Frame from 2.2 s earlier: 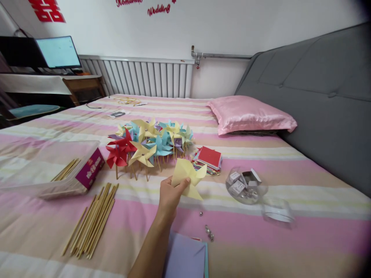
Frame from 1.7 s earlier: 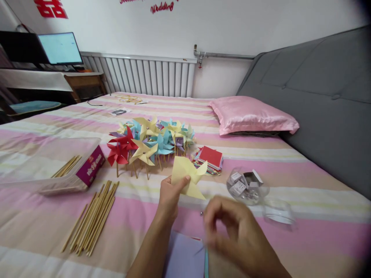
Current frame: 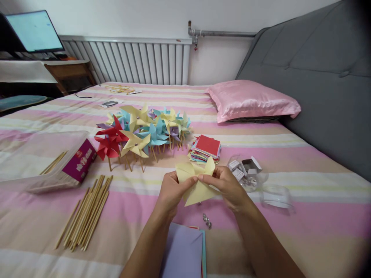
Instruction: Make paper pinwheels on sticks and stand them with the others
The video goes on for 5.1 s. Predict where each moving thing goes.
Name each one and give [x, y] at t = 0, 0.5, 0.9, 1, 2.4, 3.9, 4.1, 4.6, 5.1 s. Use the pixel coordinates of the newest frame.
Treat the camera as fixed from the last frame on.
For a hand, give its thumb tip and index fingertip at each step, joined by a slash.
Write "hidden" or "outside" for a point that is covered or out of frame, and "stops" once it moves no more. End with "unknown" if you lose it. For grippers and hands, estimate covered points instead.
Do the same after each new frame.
yellow paper pinwheel: [197, 179] [182, 170] [183, 171] [183, 171] [186, 166] [202, 174] [202, 180] [202, 184] [188, 172]
left hand: [203, 179]/[199, 175] [181, 166]/[179, 163] [181, 166]/[181, 162] [181, 166]/[181, 163] [190, 168]/[187, 165] [190, 169]/[196, 171] [197, 174]/[199, 180] [204, 185]/[200, 187] [188, 171]/[185, 173]
right hand: [197, 176]/[196, 176] [210, 176]/[208, 164] [190, 190]/[182, 184] [189, 189]/[183, 185] [194, 171]/[195, 174] [206, 170]/[204, 156] [204, 178]/[201, 162] [201, 184]/[199, 162] [206, 175]/[208, 158]

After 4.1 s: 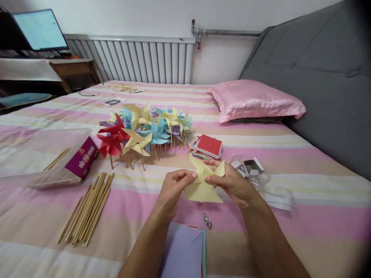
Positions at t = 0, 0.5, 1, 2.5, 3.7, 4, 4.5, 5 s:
yellow paper pinwheel: [203, 179] [203, 184] [189, 171] [187, 166] [180, 164] [181, 164] [181, 165] [187, 167]
silver thumbtack: hidden hidden hidden hidden hidden hidden [201, 211] [200, 181]
left hand: [198, 173]/[200, 179] [205, 184]/[201, 187] [189, 170]/[186, 172] [189, 169]/[186, 172] [179, 165]/[178, 169] [180, 165]/[179, 169] [182, 167]/[181, 170] [188, 168]/[186, 173]
right hand: [205, 177]/[202, 162] [202, 183]/[200, 162] [208, 174]/[210, 158] [193, 171]/[193, 174] [206, 180]/[205, 179] [203, 208]/[198, 203] [205, 206]/[200, 211] [202, 181]/[202, 183]

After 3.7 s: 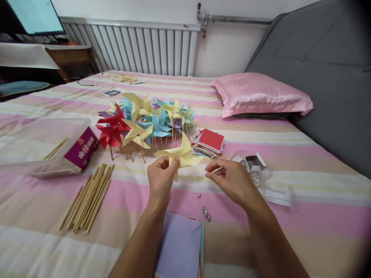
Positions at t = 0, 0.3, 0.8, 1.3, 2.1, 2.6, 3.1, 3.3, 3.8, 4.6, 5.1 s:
yellow paper pinwheel: [180, 157] [181, 157] [182, 158] [188, 160] [193, 159] [193, 161] [196, 160] [197, 161] stops
silver thumbtack: hidden hidden [201, 204] [201, 175] [193, 168] [195, 169] hidden hidden hidden hidden hidden
left hand: [180, 158]/[179, 162] [181, 158]/[180, 162] [182, 160]/[181, 163] [189, 162]/[186, 167] [196, 165]/[193, 169] [197, 167]/[191, 174] [195, 166]/[193, 172] [197, 167]/[193, 173] [196, 165]/[195, 170] [197, 165]/[195, 163] [196, 166]/[194, 173]
right hand: [207, 173]/[205, 172] [202, 201]/[198, 196] [204, 199]/[200, 204] [204, 174]/[204, 176] [197, 168]/[196, 166] [196, 168]/[198, 170] [196, 166]/[204, 156] [196, 167]/[194, 159] stops

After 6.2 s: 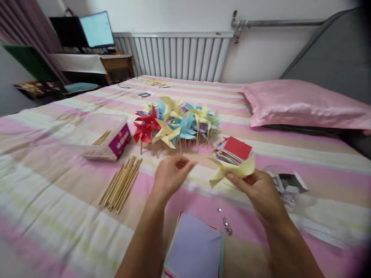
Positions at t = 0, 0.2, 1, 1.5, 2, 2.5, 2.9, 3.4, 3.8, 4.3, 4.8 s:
yellow paper pinwheel: [231, 170] [228, 172] [239, 168] [256, 161] [258, 160] [253, 161] [253, 168] [238, 198] [238, 196] stops
bundle of wooden sticks: [121, 184] [121, 184] [146, 175] [202, 172] [205, 169] stops
single wooden stick: hidden hidden hidden hidden hidden hidden [197, 166] [219, 177] [223, 181] stops
left hand: [192, 162]/[188, 165] [144, 162]/[130, 164] [150, 186]/[151, 185] [197, 171]/[199, 167] [194, 172]/[194, 164] [188, 172]/[192, 173] [198, 167]/[200, 167] [216, 179]/[216, 182] [217, 182]/[214, 188] [218, 181]/[216, 185] [218, 180]/[216, 184]
right hand: [225, 175]/[224, 169] [223, 178]/[222, 170] [235, 171]/[233, 164] [253, 163]/[250, 156] [254, 162]/[251, 153] [249, 164]/[246, 157] [245, 173]/[244, 167] [240, 192]/[238, 189] [245, 193]/[241, 188] [237, 190]/[241, 188] [238, 191]/[241, 189]

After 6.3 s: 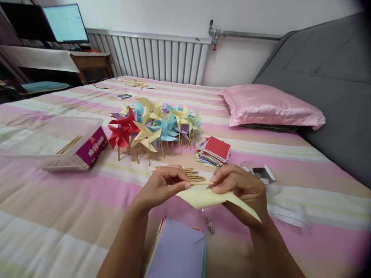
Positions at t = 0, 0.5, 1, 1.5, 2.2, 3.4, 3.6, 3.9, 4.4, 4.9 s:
yellow paper pinwheel: [211, 197] [212, 197] [213, 196] [213, 198] [214, 198] [204, 155] [203, 153] [202, 149] [212, 156] [214, 162]
single wooden stick: [198, 184] [199, 186] [199, 183] [199, 184] [201, 186] [193, 171] [193, 172] [193, 168] [197, 179] [199, 181]
silver thumbtack: hidden hidden hidden hidden hidden [203, 156] [203, 154] [201, 149] [212, 156] [214, 162]
left hand: [193, 186]/[192, 188] [194, 187]/[194, 189] [194, 184]/[192, 187] [193, 185]/[193, 189] [196, 187]/[194, 190] [193, 176]/[194, 182] [194, 175]/[193, 182] [196, 173]/[194, 180] [197, 187]/[199, 187] [197, 191]/[198, 195]
right hand: [211, 196]/[215, 196] [212, 194]/[217, 195] [212, 193]/[216, 194] [214, 194]/[218, 195] [215, 192]/[219, 194] [228, 158]/[222, 152] [224, 160]/[217, 155] [217, 165]/[213, 156] [226, 160]/[224, 154] [232, 157]/[233, 150]

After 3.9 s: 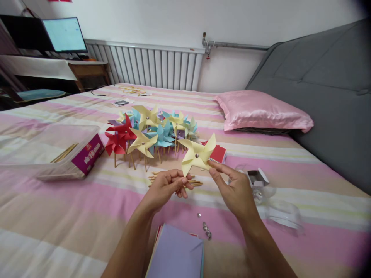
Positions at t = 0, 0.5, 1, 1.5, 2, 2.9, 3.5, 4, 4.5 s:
yellow paper pinwheel: [197, 154] [207, 161] [209, 166] [194, 152] [199, 155] [201, 154] [206, 159] [193, 149] [196, 151]
single wooden stick: [188, 173] [193, 184] [195, 186] [189, 173] [192, 175] [195, 172] [200, 175] [194, 173] [195, 174]
silver thumbtack: [197, 154] [207, 161] [209, 166] [194, 152] [199, 155] hidden hidden [193, 149] [196, 151]
left hand: [191, 178]/[190, 185] [193, 192]/[195, 192] [193, 196]/[194, 200] [192, 184]/[192, 187] [193, 187]/[194, 191] [198, 189]/[192, 192] [205, 189]/[201, 193] [199, 183]/[199, 188] [199, 184]/[200, 188]
right hand: [212, 169]/[208, 160] [220, 164]/[218, 158] [225, 161]/[227, 155] [208, 168]/[204, 168] [218, 164]/[216, 168] [208, 172]/[210, 164] [205, 171]/[208, 169] [208, 167]/[202, 174] [210, 166]/[210, 178]

